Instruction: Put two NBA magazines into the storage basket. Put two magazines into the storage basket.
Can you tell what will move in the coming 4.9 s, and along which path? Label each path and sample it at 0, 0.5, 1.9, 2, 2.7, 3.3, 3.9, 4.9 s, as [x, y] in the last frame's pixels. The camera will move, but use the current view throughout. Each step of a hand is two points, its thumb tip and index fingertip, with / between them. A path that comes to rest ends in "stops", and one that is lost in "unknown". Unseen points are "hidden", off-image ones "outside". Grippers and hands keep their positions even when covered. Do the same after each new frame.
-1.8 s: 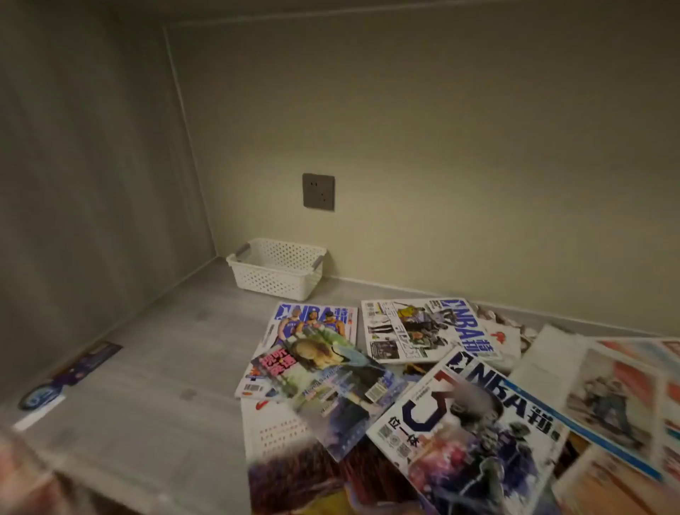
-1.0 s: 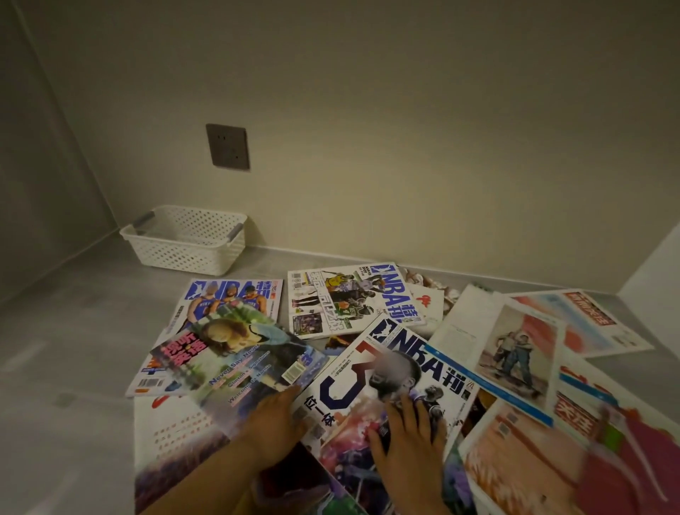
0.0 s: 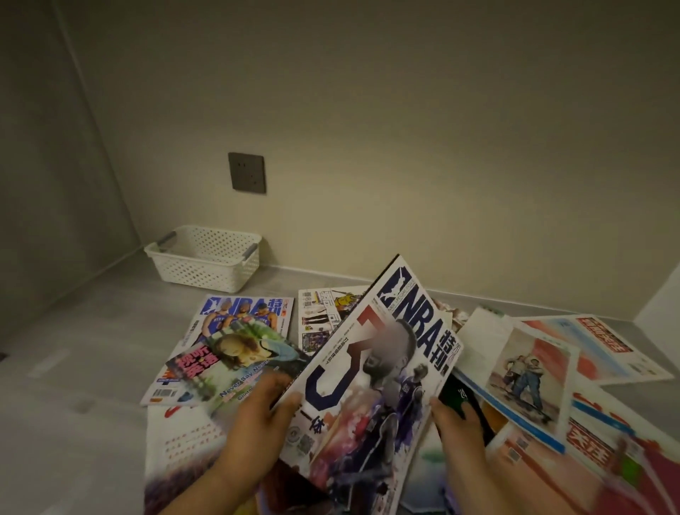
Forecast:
NBA magazine with large number 3: [367, 391] [237, 271] [215, 190] [217, 195] [212, 206] [203, 204] [206, 169] [206, 169]
English magazine with woman on cover: [236, 366] [236, 366] hidden hidden hidden hidden [211, 367] [225, 335]
left hand: [299, 388]/[302, 390] [152, 294]/[150, 272] [173, 199]/[178, 193] [175, 204]/[180, 200] [180, 208]/[178, 208] [170, 207]/[168, 204] [169, 353]/[180, 341] [182, 303]/[178, 299]
right hand: [429, 394]/[454, 394] [285, 310]/[282, 296] [241, 208]/[235, 210] [243, 210]/[237, 213] [231, 213]/[239, 198] [234, 219]/[251, 203] [262, 379]/[291, 356] [296, 355]/[299, 347]

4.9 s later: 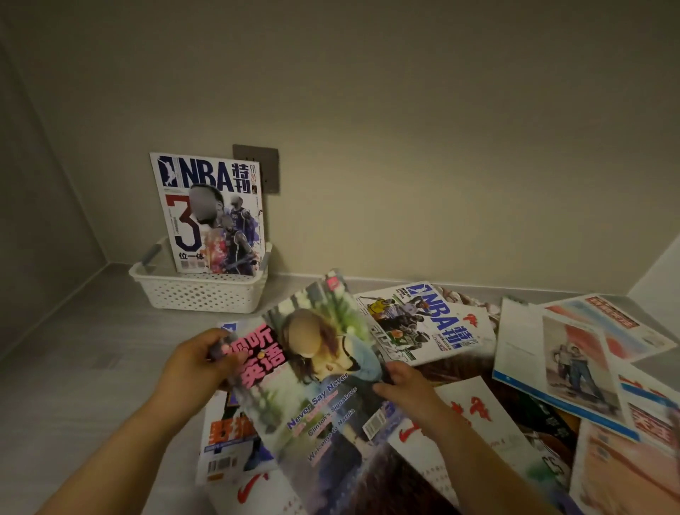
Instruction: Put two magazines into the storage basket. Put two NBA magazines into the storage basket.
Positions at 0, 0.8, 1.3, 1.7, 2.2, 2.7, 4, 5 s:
English magazine with woman on cover: [317, 388] [181, 181] [188, 216] [193, 219] [194, 216] [190, 213] [190, 221] [190, 221]
NBA magazine with three Knicks players: [234, 425] [234, 425] [234, 425] [234, 425] [234, 425] [234, 425] [230, 380] [156, 223]
left hand: [242, 351]/[244, 349] [135, 177]/[145, 168] [152, 208]/[157, 206] [156, 216]/[156, 213] [161, 225]/[171, 218] [164, 231]/[172, 212] [221, 404]/[211, 362] [162, 267]/[168, 256]
right hand: [372, 387]/[369, 375] [252, 223]/[243, 221] [232, 243]/[233, 245] [234, 237]/[246, 232] [226, 243]/[229, 222] [220, 229]/[229, 215] [311, 368]/[336, 361] [264, 255]/[262, 242]

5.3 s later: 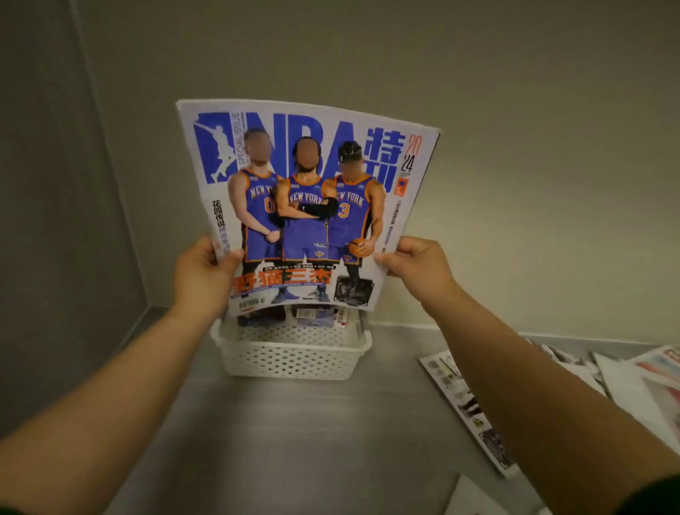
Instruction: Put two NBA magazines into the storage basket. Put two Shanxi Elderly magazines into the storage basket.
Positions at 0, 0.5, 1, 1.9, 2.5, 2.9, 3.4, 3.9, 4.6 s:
NBA magazine with three Knicks players: [306, 218] [316, 236] [300, 262] [302, 255] [308, 263] stops
Shanxi Elderly magazine with autumn forest: [473, 501] [473, 501] [473, 501] [473, 501] [473, 501] outside outside outside [310, 234]
left hand: [238, 249]/[238, 242] [252, 247]/[256, 239] [247, 273]/[245, 269] [250, 275]/[237, 268] outside outside outside [416, 451]/[416, 395] [231, 191]/[226, 171]
right hand: [376, 257]/[373, 242] [353, 285]/[352, 277] [349, 292]/[346, 286] [348, 281]/[367, 261] [505, 488]/[503, 455] outside outside [558, 477]/[542, 473] [373, 276]/[370, 275]

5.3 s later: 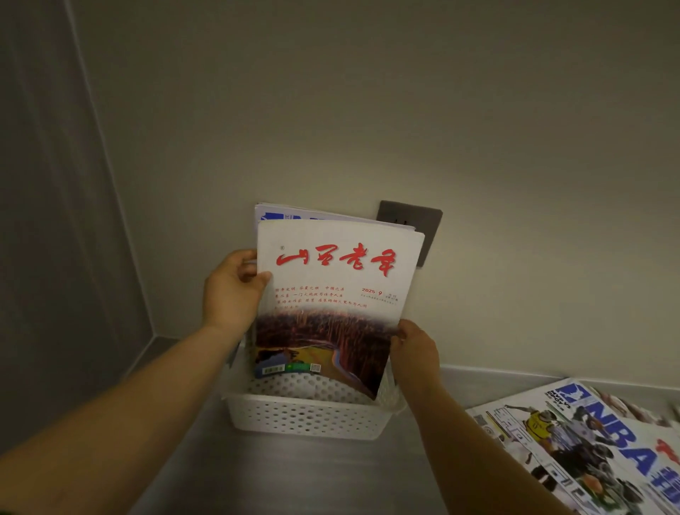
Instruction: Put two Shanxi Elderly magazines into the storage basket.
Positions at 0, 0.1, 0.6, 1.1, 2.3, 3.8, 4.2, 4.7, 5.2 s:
Shanxi Elderly magazine with autumn forest: [331, 306] [332, 304] [325, 295] [323, 294] [319, 282] stops
Shanxi Elderly magazine with green pond: hidden hidden hidden hidden outside [547, 458] [361, 286] [322, 309] [331, 304]
left hand: [266, 269]/[260, 253] [267, 262]/[252, 242] [275, 276]/[269, 249] [271, 292]/[243, 262] outside [541, 456]/[520, 393] [243, 233]/[236, 199] [240, 280]/[238, 265] [257, 271]/[239, 248]
right hand: [396, 331]/[386, 322] [392, 332]/[390, 303] [364, 334]/[384, 292] [379, 334]/[406, 297] outside outside [456, 351]/[473, 364] [386, 337]/[385, 344] [373, 334]/[394, 300]

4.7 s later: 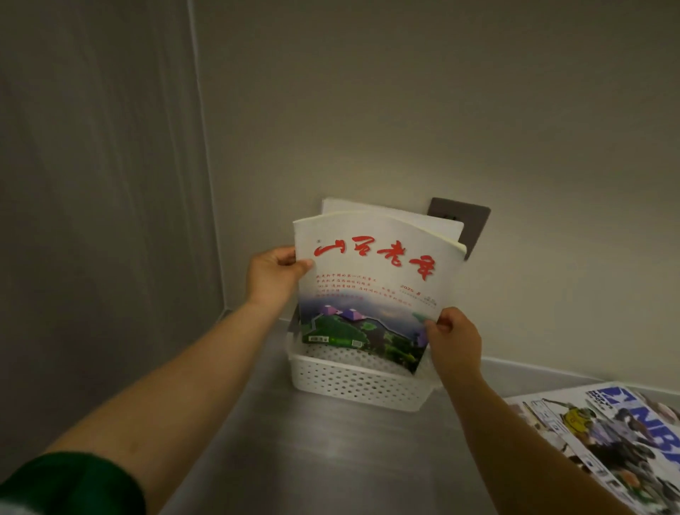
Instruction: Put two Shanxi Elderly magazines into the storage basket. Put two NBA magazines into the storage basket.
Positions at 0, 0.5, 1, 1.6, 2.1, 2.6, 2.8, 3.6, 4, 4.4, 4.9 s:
NBA playoffs magazine, MVP vs DPOY: [606, 451] [606, 451] [606, 451] [606, 451] [606, 461] [591, 463] [582, 463] [604, 452] [553, 381] [463, 269] [387, 253]
left hand: [311, 260]/[307, 249] [319, 255]/[304, 236] [329, 266]/[324, 243] [348, 304]/[335, 277] [491, 437]/[495, 434] [550, 420]/[516, 385] [547, 424]/[516, 386] [589, 454]/[607, 464] [500, 403]/[490, 377] [364, 298]/[365, 281] [303, 268]/[301, 264]
right hand: [430, 318]/[430, 324] [418, 317]/[438, 289] [404, 311]/[425, 278] [466, 351]/[485, 316] [675, 514]/outside outside outside outside [650, 444]/[657, 435] [551, 314]/[556, 307] [448, 282]/[443, 269]

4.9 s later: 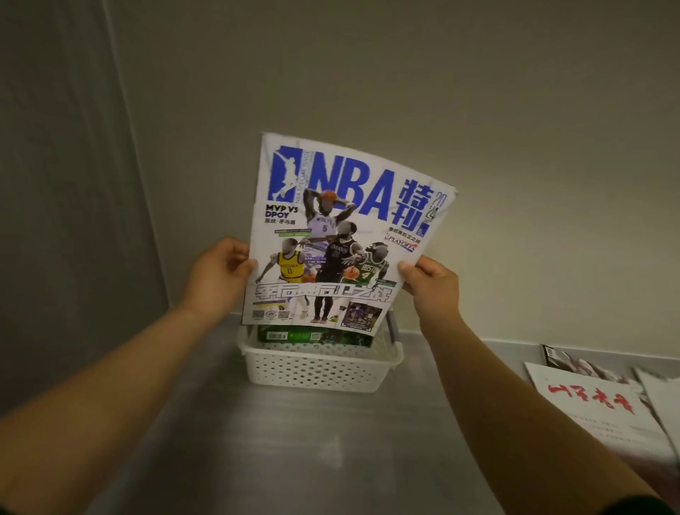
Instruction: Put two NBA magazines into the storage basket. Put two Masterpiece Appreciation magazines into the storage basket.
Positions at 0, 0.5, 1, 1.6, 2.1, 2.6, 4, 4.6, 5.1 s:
NBA playoffs magazine, MVP vs DPOY: [340, 239] [340, 272] [332, 274] [330, 268] stops
Masterpiece Appreciation magazine with red flag painting: [664, 404] [664, 404] [664, 404] [664, 404] [664, 404] [664, 404] [670, 443] outside [652, 434]
left hand: [252, 258]/[249, 253] [267, 283]/[266, 280] [279, 270]/[278, 239] [275, 264]/[269, 234] [321, 314]/[322, 296] [541, 487]/[566, 500] outside outside outside/[648, 428]
right hand: [399, 264]/[394, 252] [392, 288]/[388, 283] [372, 282]/[393, 260] [362, 280]/[382, 257] [447, 338]/[442, 319] outside outside outside outside

